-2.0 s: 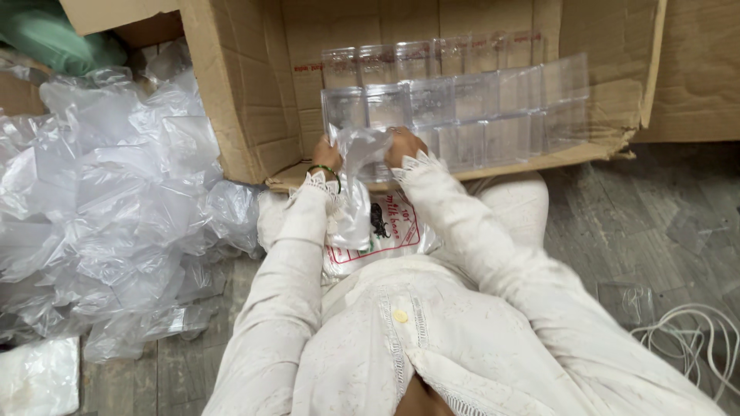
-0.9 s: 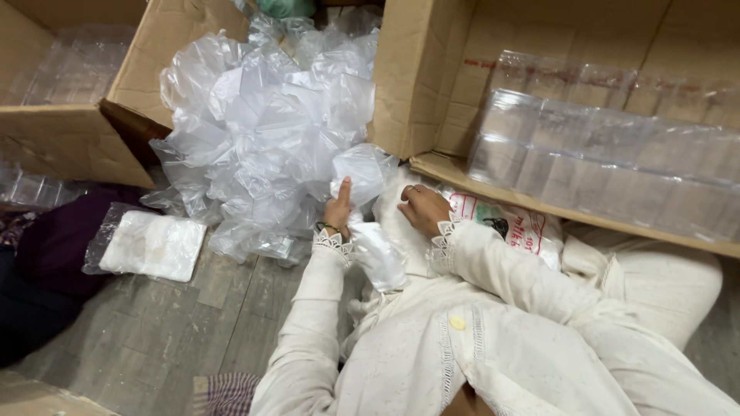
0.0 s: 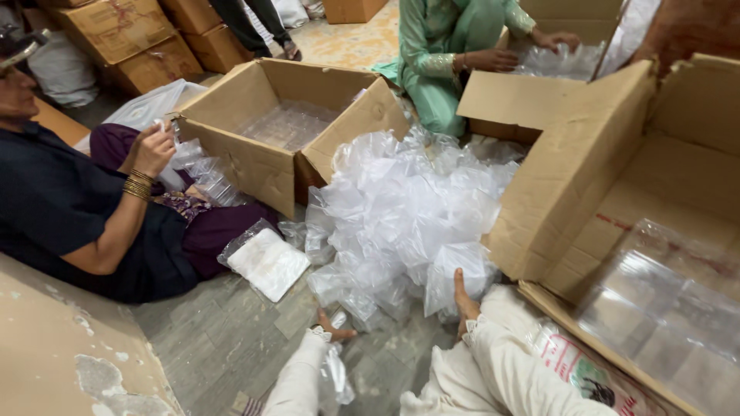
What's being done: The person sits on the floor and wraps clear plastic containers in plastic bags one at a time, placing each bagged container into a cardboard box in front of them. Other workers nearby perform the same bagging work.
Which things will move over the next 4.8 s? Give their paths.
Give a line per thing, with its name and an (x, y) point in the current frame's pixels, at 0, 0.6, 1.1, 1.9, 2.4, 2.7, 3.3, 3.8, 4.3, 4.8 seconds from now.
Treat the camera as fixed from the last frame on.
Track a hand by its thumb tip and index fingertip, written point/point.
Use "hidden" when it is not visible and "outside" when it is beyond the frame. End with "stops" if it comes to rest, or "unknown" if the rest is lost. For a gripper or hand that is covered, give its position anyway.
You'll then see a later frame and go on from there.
bunch of clear plastic bags: (335, 372) (381, 354) (420, 312) (442, 294) (354, 336) (379, 333) (430, 328) (427, 340) (423, 354) (465, 334)
clear plastic container: (458, 275) (433, 260) (430, 230) hidden hidden hidden hidden hidden hidden hidden
bagged clear plastic container: hidden hidden (362, 303) (362, 303) (366, 306) (400, 275) stops
left hand: (364, 328)/(320, 296) (416, 298)/(387, 281) (443, 260)/(418, 269) (428, 240)/(438, 239) (365, 311)/(360, 311) (420, 296)/(394, 290) (436, 325)/(426, 309) (525, 380)/(522, 368) (493, 359)/(498, 342) (475, 337)/(473, 324)
right hand: (456, 267)/(465, 301) (452, 243)/(451, 262) (451, 198)/(481, 219) (420, 227)/(444, 217) (411, 341)/(413, 312) (401, 317)/(415, 274) (436, 230)/(456, 193) (342, 391)/(310, 321) outside outside

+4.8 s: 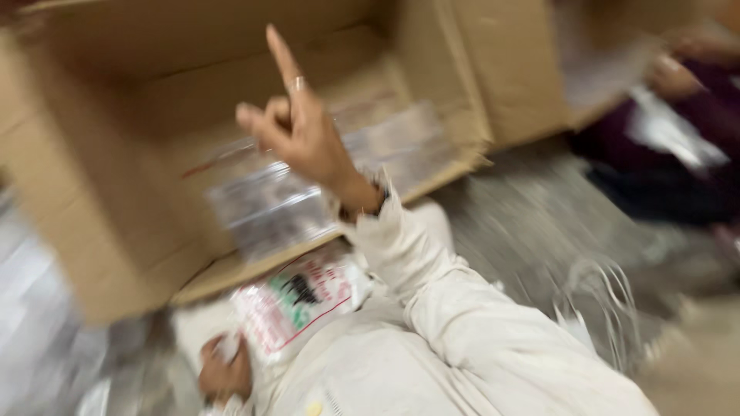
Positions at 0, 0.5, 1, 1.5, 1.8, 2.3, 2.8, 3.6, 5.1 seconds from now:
bunch of clear plastic bags: (228, 348) (227, 314) (279, 254) (282, 285) (288, 296) (313, 305) (320, 249) (259, 365) (226, 329)
clear plastic container: hidden hidden hidden hidden hidden hidden (301, 207) (239, 333) outside
left hand: (235, 339)/(224, 334) (194, 265)/(180, 253) (226, 236)/(237, 214) (255, 252)/(258, 245) (273, 264)/(265, 263) (301, 270)/(310, 280) (283, 199)/(284, 195) (246, 338)/(242, 333) (225, 319)/(222, 332)
right hand: (261, 122)/(289, 47) (649, 176)/outside (298, 299)/(287, 274) (276, 248)/(276, 243) (294, 251)/(295, 250) (318, 259)/(317, 264) (335, 194)/(337, 189) (246, 300)/(253, 298) unknown

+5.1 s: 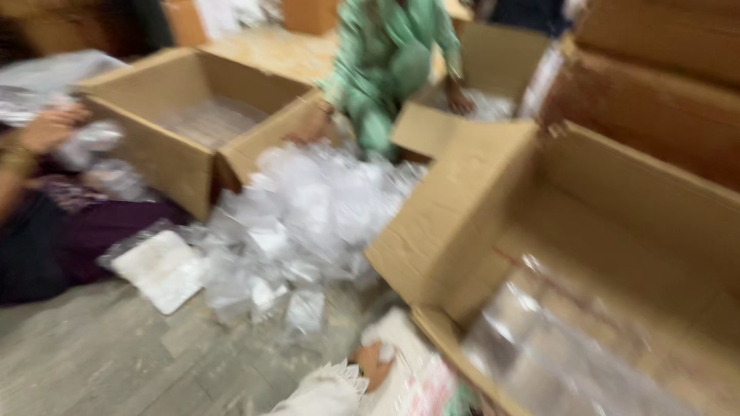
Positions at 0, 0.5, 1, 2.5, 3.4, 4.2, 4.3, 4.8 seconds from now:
bunch of clear plastic bags: (385, 352) (345, 340) (357, 336) outside outside outside outside outside
clear plastic container: hidden outside outside outside outside outside outside (521, 408)
left hand: (394, 347)/(381, 348) (365, 338)/(348, 340) (378, 337)/(368, 349) outside (576, 409)/outside outside outside (499, 376)/(519, 361)

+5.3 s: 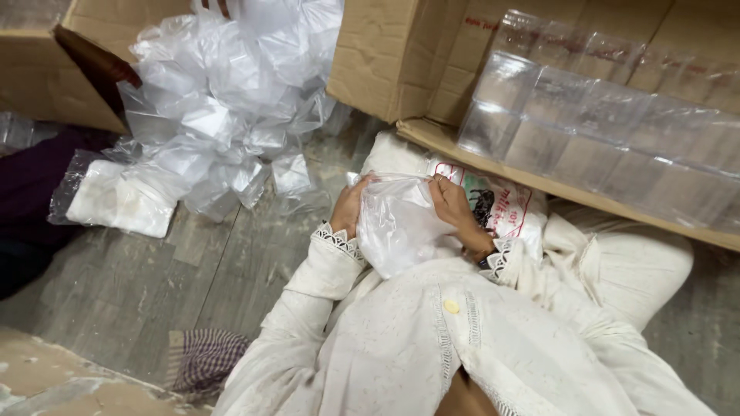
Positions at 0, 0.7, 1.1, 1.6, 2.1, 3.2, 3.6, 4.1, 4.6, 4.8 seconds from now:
bunch of clear plastic bags: (397, 231) (326, 238) (356, 192) (430, 204) (465, 226) (501, 227) (341, 253) (306, 232) (326, 225) (330, 222)
clear plastic container: (399, 202) (298, 166) (297, 173) (297, 173) (297, 173) (297, 173) (297, 173) (250, 178) hidden hidden
clear plastic container: hidden hidden hidden hidden hidden (518, 186) (345, 171) (292, 166) (295, 165) (277, 166)
left hand: (369, 179)/(380, 183) (294, 164)/(304, 163) (347, 146)/(349, 140) (441, 158)/(433, 159) (470, 173)/(476, 186) (522, 204)/(521, 211) (342, 188)/(336, 192) (274, 169)/(266, 203) (289, 169)/(307, 191) (299, 165)/(311, 192)
right hand: (430, 184)/(432, 192) (393, 185)/(396, 176) (408, 178)/(409, 158) (470, 164)/(463, 161) (523, 185)/(519, 188) (593, 186)/(584, 175) (457, 182)/(456, 181) (368, 199)/(365, 164) (338, 174)/(327, 136) (271, 164)/(255, 150)

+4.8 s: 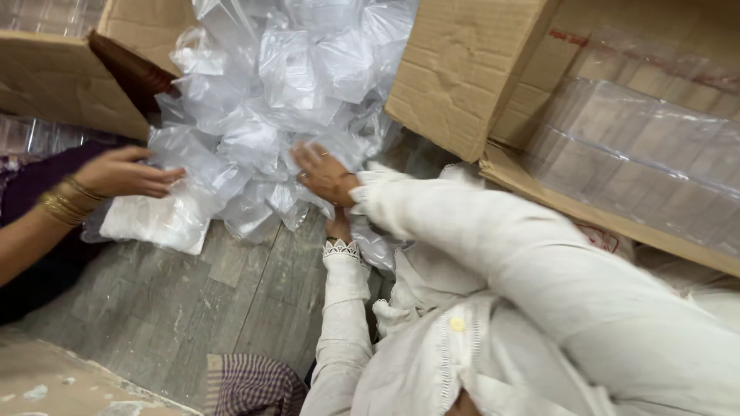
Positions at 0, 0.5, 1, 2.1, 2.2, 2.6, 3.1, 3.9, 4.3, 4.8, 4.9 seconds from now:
bunch of clear plastic bags: (372, 245) (314, 258) (513, 96) (477, 90) (464, 145) (475, 200) (566, 264) (474, 153) (475, 153) (466, 207) (478, 203)
row of clear plastic containers: (665, 67) (665, 67) (673, 107) (679, 119) (695, 173) (681, 234) outside outside outside hidden hidden
row of clear plastic containers: (647, 127) (647, 127) (647, 127) (647, 127) (647, 127) (647, 127) (647, 127) (634, 141) (637, 153) (677, 236) (679, 229)
left hand: (342, 184)/(350, 210) (338, 221)/(325, 225) (583, 45)/(541, 44) (541, 67)/(495, 58) (510, 128)/(463, 111) (517, 184)/(477, 156) (599, 217)/(601, 201) (573, 107)/(518, 92) (541, 109)/(498, 107) (514, 178)/(474, 163) (526, 177)/(486, 162)
right hand: (313, 185)/(298, 170) (571, 129)/(496, 125) outside unknown

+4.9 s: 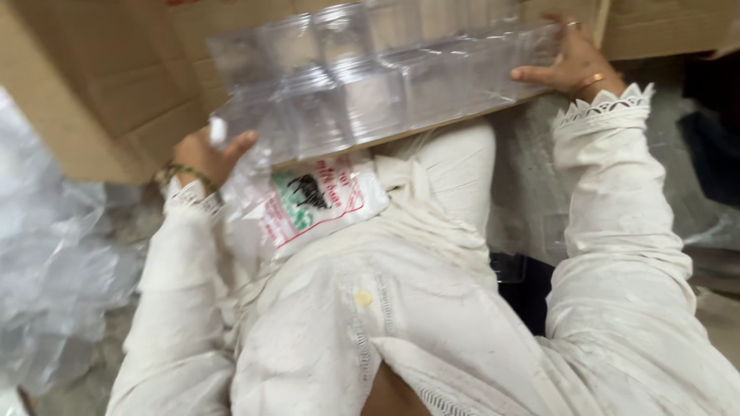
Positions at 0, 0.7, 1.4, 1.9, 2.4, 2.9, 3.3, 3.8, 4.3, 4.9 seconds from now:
bunch of clear plastic bags: (243, 185) (272, 233) (263, 221) (246, 212) (228, 204) (210, 195) (232, 196) (208, 233) (220, 242) (229, 241)
row of clear plastic containers: (387, 98) (396, 148) stops
left hand: (255, 137)/(223, 146) (248, 196)/(250, 195) (192, 177)/(204, 169) unknown
right hand: (514, 78)/(553, 14) (276, 186)/(271, 184) (307, 157)/(306, 143) unknown

